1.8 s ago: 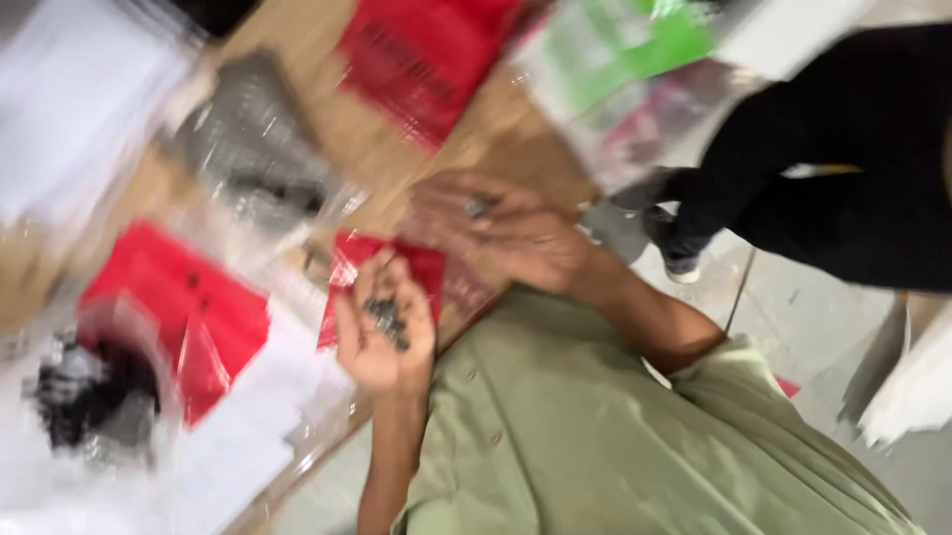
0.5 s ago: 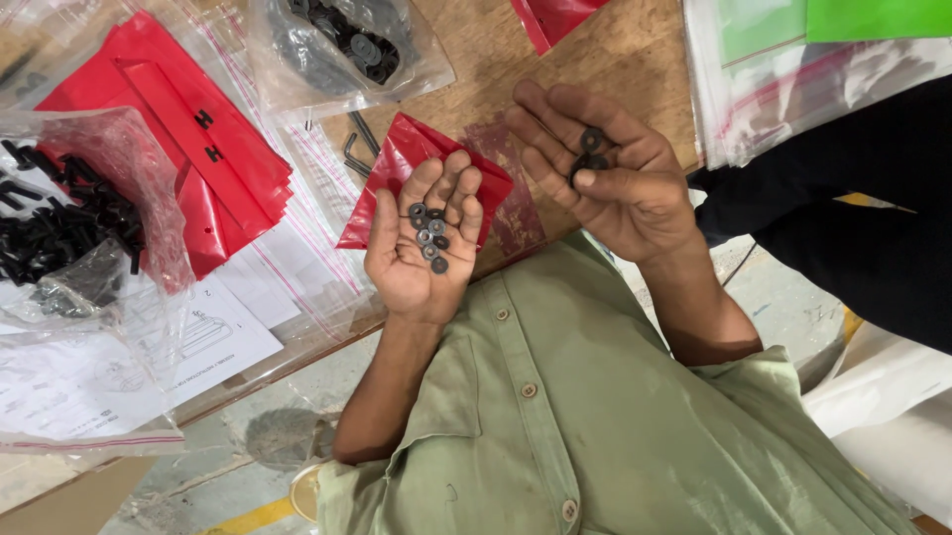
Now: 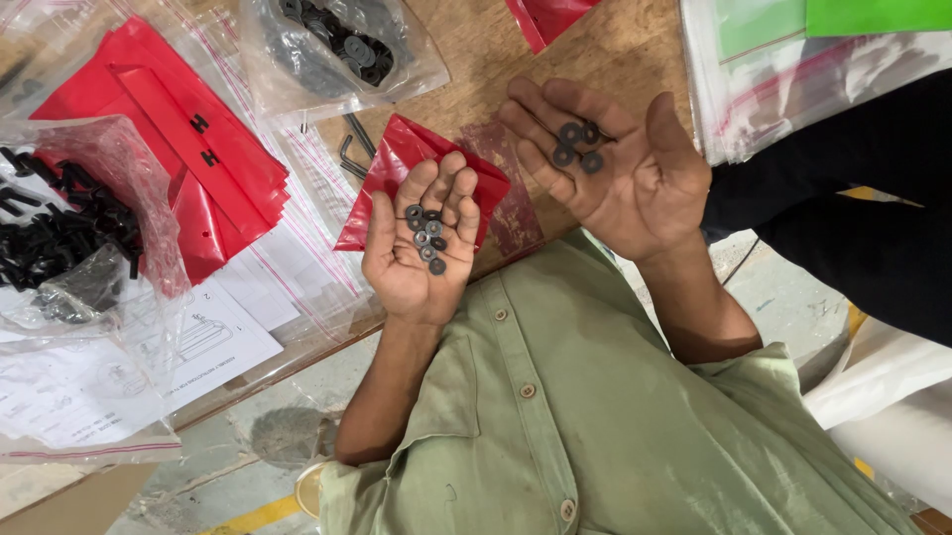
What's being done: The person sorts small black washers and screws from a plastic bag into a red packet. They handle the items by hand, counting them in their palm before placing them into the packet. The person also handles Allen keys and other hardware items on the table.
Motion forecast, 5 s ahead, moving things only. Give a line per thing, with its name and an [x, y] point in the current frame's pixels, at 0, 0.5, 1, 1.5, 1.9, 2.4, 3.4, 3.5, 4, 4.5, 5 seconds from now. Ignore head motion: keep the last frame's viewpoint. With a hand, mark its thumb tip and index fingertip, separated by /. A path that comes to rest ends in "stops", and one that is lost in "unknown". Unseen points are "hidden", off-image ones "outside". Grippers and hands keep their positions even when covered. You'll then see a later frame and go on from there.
bunch of black and grey washers: [425, 238] [433, 234] [465, 201] [458, 195] [454, 196] [454, 197] [454, 197] [453, 196] [453, 196] [452, 196] [449, 207]
small bunch of black washers: [577, 146] [572, 151] [547, 171] [540, 168] [532, 177] [532, 176] [527, 183] stops
left hand: [377, 195]/[426, 166] [362, 189]/[432, 129] [357, 149]/[458, 65] [346, 144]/[452, 60] [344, 146]/[449, 63] [345, 145]/[449, 62] [349, 143]/[450, 65] [349, 143]/[451, 65] [346, 145]/[450, 67] [350, 150]/[445, 67] [362, 158]/[447, 114]
right hand: [666, 94]/[554, 87] [693, 88]/[555, 84] [623, 120]/[531, 112] [616, 118]/[523, 123] [604, 121]/[515, 135] [601, 121]/[512, 128] [591, 125]/[507, 129] [591, 124]/[504, 121] [589, 127]/[499, 123] [584, 127]/[501, 131] [580, 132]/[516, 145]

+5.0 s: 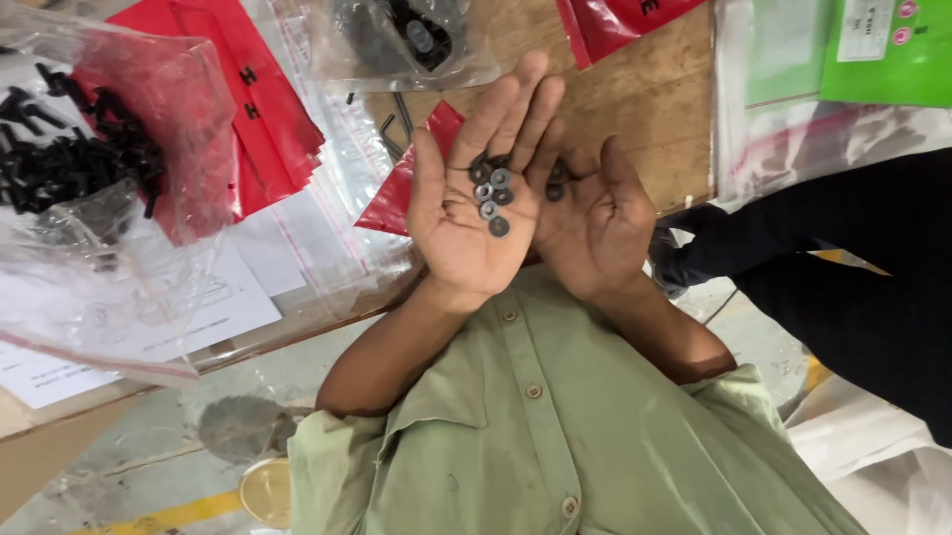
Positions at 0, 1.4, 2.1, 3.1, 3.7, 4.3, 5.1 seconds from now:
small red hardware packet: [416, 171] [483, 183] [510, 194] [508, 119] [525, 119] [538, 119] [534, 115]
bunch of black and grey washers: [491, 190] [592, 149] [679, 161] [620, 212] [587, 187] hidden hidden
small bunch of black washers: [556, 181] [592, 149] [679, 161] [620, 212] [587, 187] hidden hidden
left hand: [414, 131]/[509, 100] [466, 180]/[488, 122] [491, 235]/[498, 220] [498, 222]/[502, 166] [543, 250]/[545, 210] [524, 210]/[515, 206] [526, 234]/[516, 210]
right hand: [615, 145]/[557, 146] [637, 102]/[577, 102] [728, 125]/[659, 123] [650, 183]/[588, 171] [612, 168]/[596, 154] [718, 66]/[567, 73] [566, 184]/[551, 150]

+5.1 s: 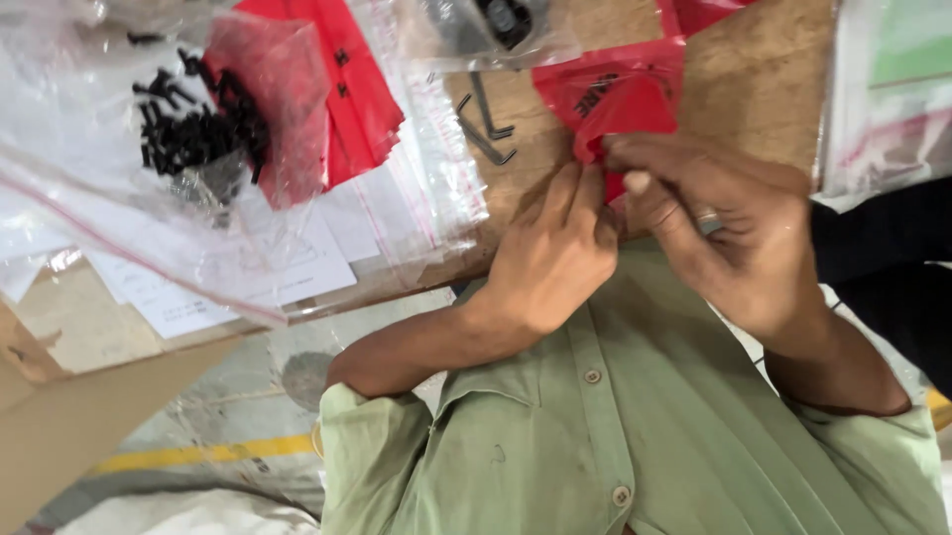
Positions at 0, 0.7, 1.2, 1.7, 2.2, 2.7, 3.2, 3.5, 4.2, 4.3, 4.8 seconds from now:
small red hardware packet: [613, 107] [632, 83] [558, 79] [638, 114] [620, 120] [619, 118] [607, 124] [596, 127] [607, 114] [607, 123] [639, 93]
dark metal Allen key: [483, 107] [478, 97] [507, 112] [689, 142] hidden hidden hidden hidden hidden hidden hidden
left hand: [593, 229]/[585, 204] [597, 241]/[600, 214] [605, 226]/[616, 192] [613, 209]/[631, 167] [602, 206]/[610, 179] [598, 201]/[597, 189] [599, 212]/[602, 196] [607, 226]/[621, 210] [583, 195]/[574, 138] [581, 189]/[567, 122] [571, 196]/[581, 148]
right hand: [637, 182]/[624, 147] [521, 142]/[509, 126] [552, 147]/[550, 116] [725, 180]/[726, 146] [671, 147]/[701, 127] [693, 134]/[688, 104] [676, 126]/[641, 86] [663, 125]/[628, 105] [678, 108]/[634, 84] [676, 116]/[629, 91] [668, 99]/[605, 74]

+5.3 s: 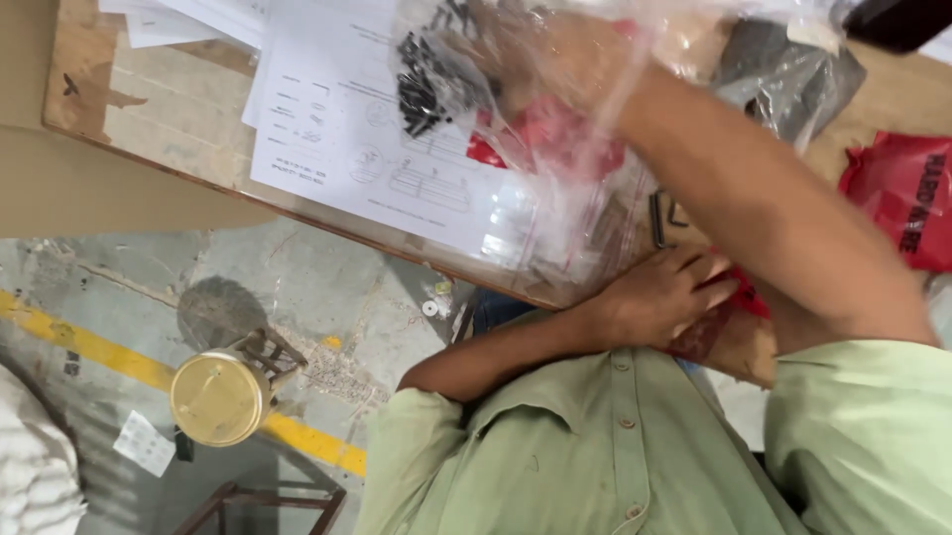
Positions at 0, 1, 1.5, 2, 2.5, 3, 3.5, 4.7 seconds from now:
clear plastic bag of black screws: [476, 89] [510, 48] [462, 37] [473, 33] [437, 53] outside [541, 104] [541, 104]
left hand: [700, 321]/[734, 286] [573, 322]/[592, 292] [567, 295]/[578, 269] [588, 322]/[605, 289] [662, 325]/[674, 282] [642, 294]/[650, 280] [660, 277]/[666, 267] [676, 220]/[694, 222]
right hand: [502, 108]/[458, 43] [511, 77]/outside [411, 72]/[407, 48] [405, 41]/[394, 12] [424, 16]/outside [463, 7]/[438, 3] [875, 274]/[818, 273] [799, 261]/[767, 251]

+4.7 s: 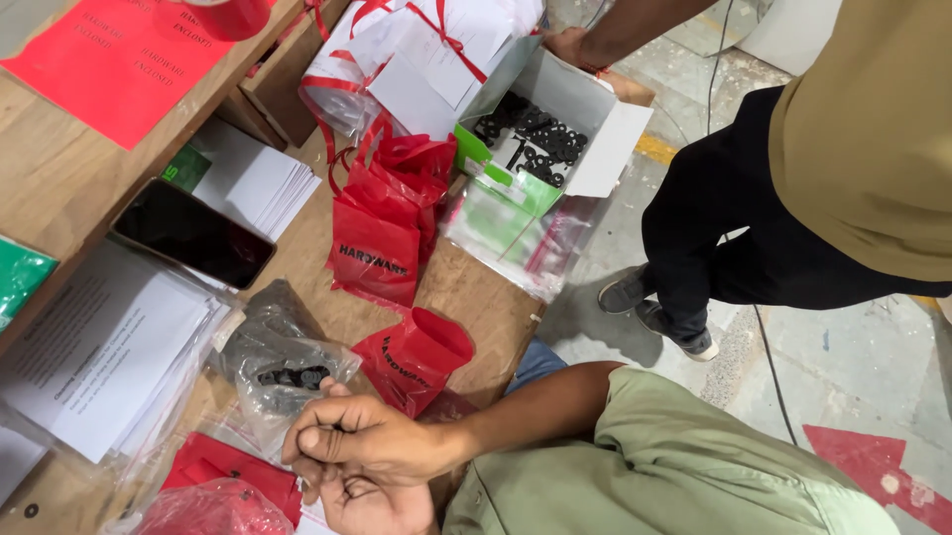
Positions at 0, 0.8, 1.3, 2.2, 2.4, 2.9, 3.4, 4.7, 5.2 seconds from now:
bunch of black screws: hidden [300, 430] [330, 409] [363, 425] [362, 431] [363, 421] [355, 433] [334, 418] [351, 415]
left hand: [315, 454]/[318, 442] [249, 418]/[237, 373] [298, 412]/[276, 340] [278, 452]/[313, 359] [275, 455]/[311, 362] [287, 446]/[316, 359] [283, 457]/[312, 367] [273, 465]/[308, 372] [286, 460]/[319, 370]
right hand: [310, 436]/[297, 460] [370, 358]/[396, 398] [388, 375]/[389, 394] [363, 410]/[352, 399] [351, 407]/[342, 399] [388, 437]/[360, 430] [359, 402]/[352, 391] [365, 445]/[336, 419] [344, 391]/[307, 374]

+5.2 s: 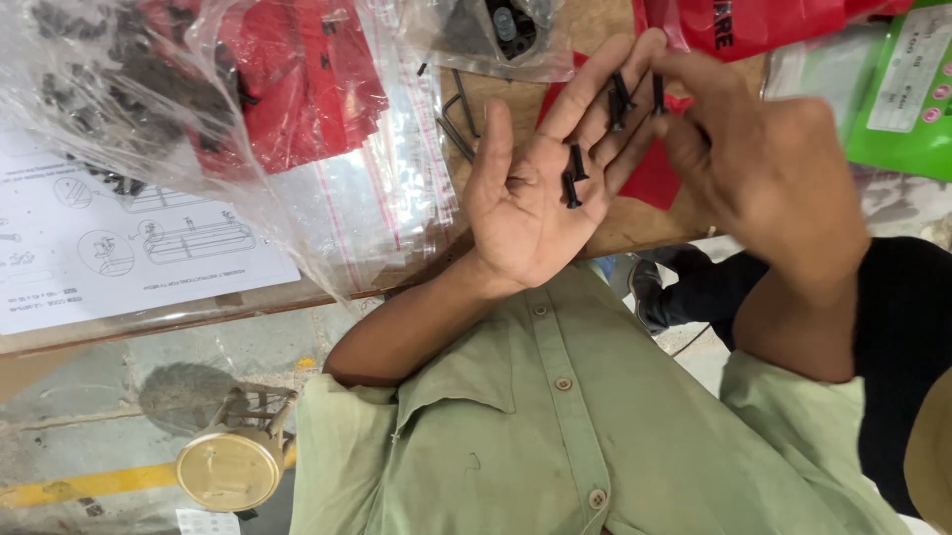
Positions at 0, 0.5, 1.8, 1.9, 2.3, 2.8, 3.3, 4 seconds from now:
bunch of black screws: hidden hidden hidden hidden [698, 158] [679, 175] [744, 167] [737, 171]
bunch of black screws: [598, 140] [605, 140] [587, 160] [583, 161] [589, 153] [584, 152] [590, 148] [593, 150]
left hand: [489, 99]/[619, 45] [501, 101]/[623, 67] [497, 108]/[616, 71] stops
right hand: [657, 117]/[676, 46] [660, 137]/[659, 81] [615, 134]/[617, 138] [609, 132]/[610, 130] [794, 106]/[691, 141] [859, 129]/[683, 107] [908, 151]/[751, 94] [904, 154]/[762, 94]

